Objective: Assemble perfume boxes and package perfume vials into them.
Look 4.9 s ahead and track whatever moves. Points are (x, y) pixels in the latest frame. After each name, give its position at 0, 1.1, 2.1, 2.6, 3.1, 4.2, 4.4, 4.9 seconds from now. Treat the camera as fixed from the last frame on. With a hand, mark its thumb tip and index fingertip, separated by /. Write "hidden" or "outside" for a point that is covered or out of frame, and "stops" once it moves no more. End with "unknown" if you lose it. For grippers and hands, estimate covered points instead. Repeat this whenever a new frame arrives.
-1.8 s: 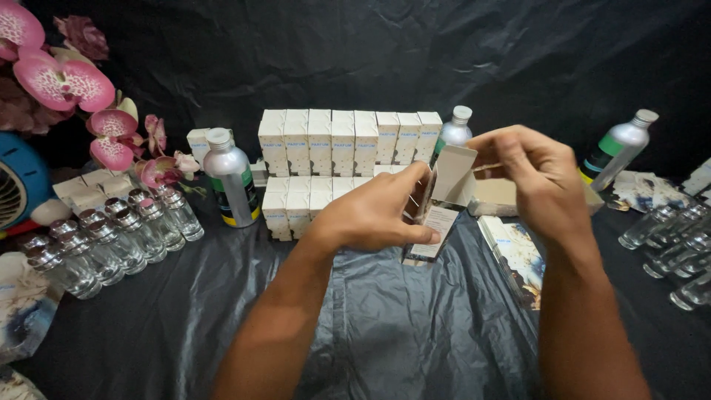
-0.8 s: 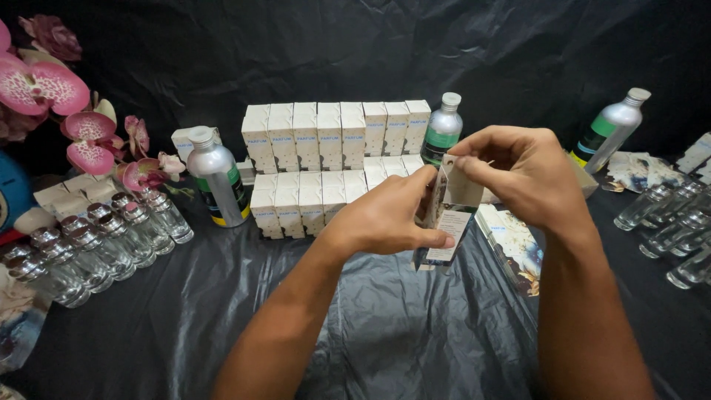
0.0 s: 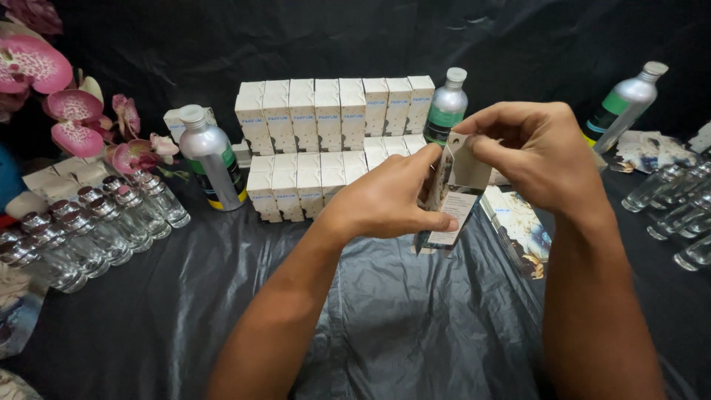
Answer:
printed perfume box: (450, 198) (452, 200) (447, 171) (449, 189) (447, 187) (457, 193) stops
left hand: (455, 227)/(434, 188) (456, 231)/(437, 188) (456, 199)/(449, 148) (447, 203)/(441, 124) (448, 229)/(439, 174) (475, 220)/(450, 175) stops
right hand: (476, 139)/(457, 134) (484, 144)/(457, 135) (470, 164)/(463, 106) (447, 217)/(446, 174) (497, 110)/(471, 131) (476, 134)/(468, 127) stops

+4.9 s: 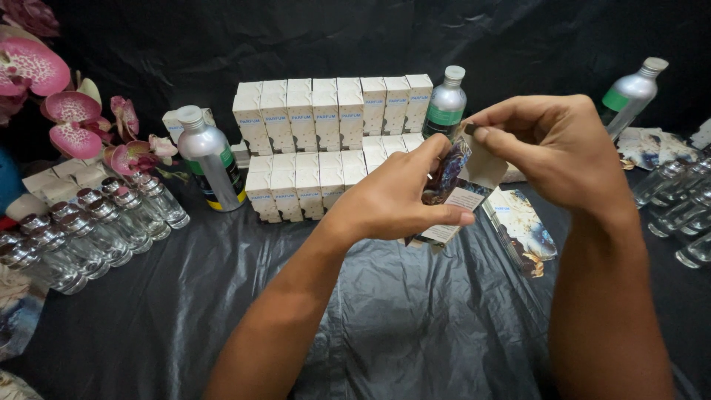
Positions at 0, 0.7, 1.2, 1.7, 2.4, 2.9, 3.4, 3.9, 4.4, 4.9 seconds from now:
printed perfume box: (455, 191) (456, 189) (458, 187) (466, 176) (457, 171) (447, 179) (440, 178) (446, 162) (494, 201) (511, 194)
left hand: (474, 219)/(445, 176) (472, 221)/(443, 178) (474, 218)/(455, 165) (468, 214)/(460, 123) (472, 192)/(465, 143) (468, 182)/(440, 134) (468, 178)/(452, 117) (457, 169)/(426, 106) (493, 223)/(489, 191) (513, 207)/(497, 179)
right hand: (476, 133)/(466, 127) (491, 135)/(465, 127) (484, 138)/(467, 124) (508, 94)/(504, 82) (509, 114)/(519, 102) (471, 131)/(467, 117) (466, 153)/(465, 145) (473, 188)/(476, 132) (528, 114)/(537, 113) (555, 141)/(548, 130)

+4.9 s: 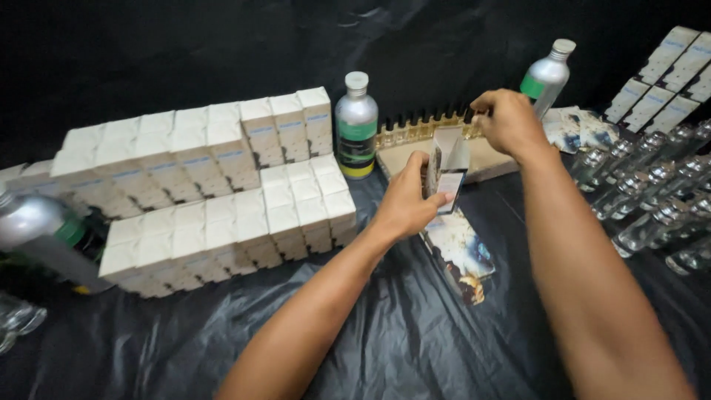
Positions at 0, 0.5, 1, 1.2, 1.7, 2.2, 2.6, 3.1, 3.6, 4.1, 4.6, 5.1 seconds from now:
printed perfume box: (446, 180) (443, 180) (430, 188) (403, 193) (332, 214) (323, 226) (315, 222) (314, 223) (314, 226) (316, 225) (321, 222) (326, 226)
small perfume vial with black cap: hidden (465, 124) (467, 81) (439, 76) (337, 188) hidden hidden hidden hidden hidden hidden hidden
left hand: (449, 193)/(431, 167) (449, 201)/(433, 172) (438, 206)/(421, 184) (410, 208)/(394, 180) (347, 228)/(331, 196) (342, 235)/(328, 209) (337, 232)/(313, 185) (334, 228)/(320, 194) (332, 217)/(325, 200) (331, 217)/(311, 202) (347, 233)/(323, 197) (333, 225)/(323, 200)
right hand: (481, 120)/(473, 110) (466, 127)/(462, 116) (483, 71)/(482, 59) (464, 62)/(464, 46) (346, 185)/(334, 175) (334, 216)/(331, 215) (342, 194)/(337, 192) (368, 222)/(342, 203) (327, 183)/(331, 180) (331, 209)/(331, 203) (339, 218)/(336, 203) (342, 220)/(333, 201)

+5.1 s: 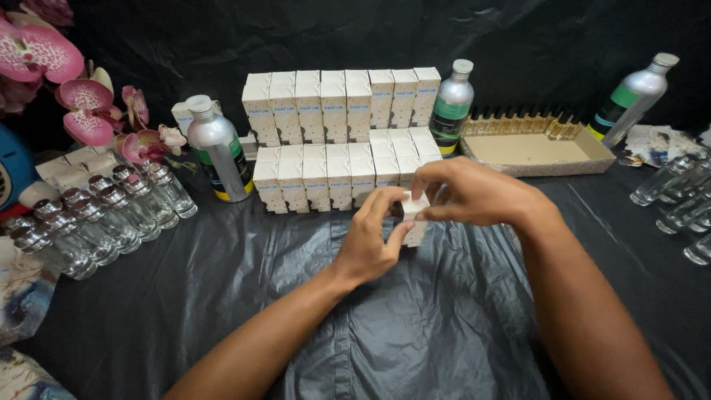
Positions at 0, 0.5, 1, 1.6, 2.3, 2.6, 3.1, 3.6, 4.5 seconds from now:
printed perfume box: (414, 220) (413, 118) (384, 116) (372, 123) (374, 123) (390, 99) stops
printed perfume box: (529, 229) (529, 229) (529, 229) (529, 229) (529, 229) (529, 229) (529, 229) (555, 228) (461, 146)
left hand: (411, 222)/(407, 197) (365, 124)/(367, 78) (348, 120)/(368, 84) (352, 120)/(368, 87) (359, 115)/(375, 82) (410, 124)/(421, 118) (515, 228)/(512, 220) (515, 232)/(512, 220) (467, 154)/(459, 118)
right hand: (422, 219)/(416, 200) (426, 114)/(420, 97) (399, 110)/(390, 97) (393, 123)/(384, 103) (391, 118)/(387, 91) (431, 115)/(441, 116) (524, 217)/(531, 212) (521, 227)/(537, 218) (451, 198)/(447, 108)

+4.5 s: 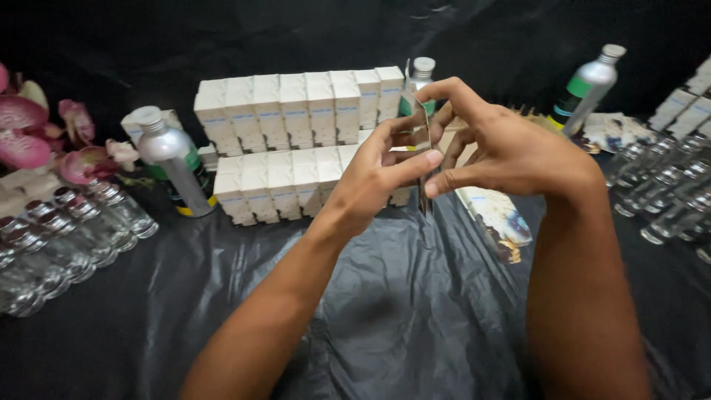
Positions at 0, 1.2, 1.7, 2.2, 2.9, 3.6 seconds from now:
printed perfume box: (422, 153) (409, 121) (405, 126) (394, 133) (404, 144) (429, 172)
left hand: (438, 151)/(428, 115) (390, 133)/(388, 108) (396, 125)/(382, 126) (382, 137)/(368, 131) (414, 184)/(400, 141) (432, 212)/(407, 171)
right hand: (426, 195)/(416, 106) (414, 135)/(414, 115) (409, 127)/(445, 131) (409, 159)/(413, 98) (421, 169)/(424, 112) (431, 125)/(434, 123)

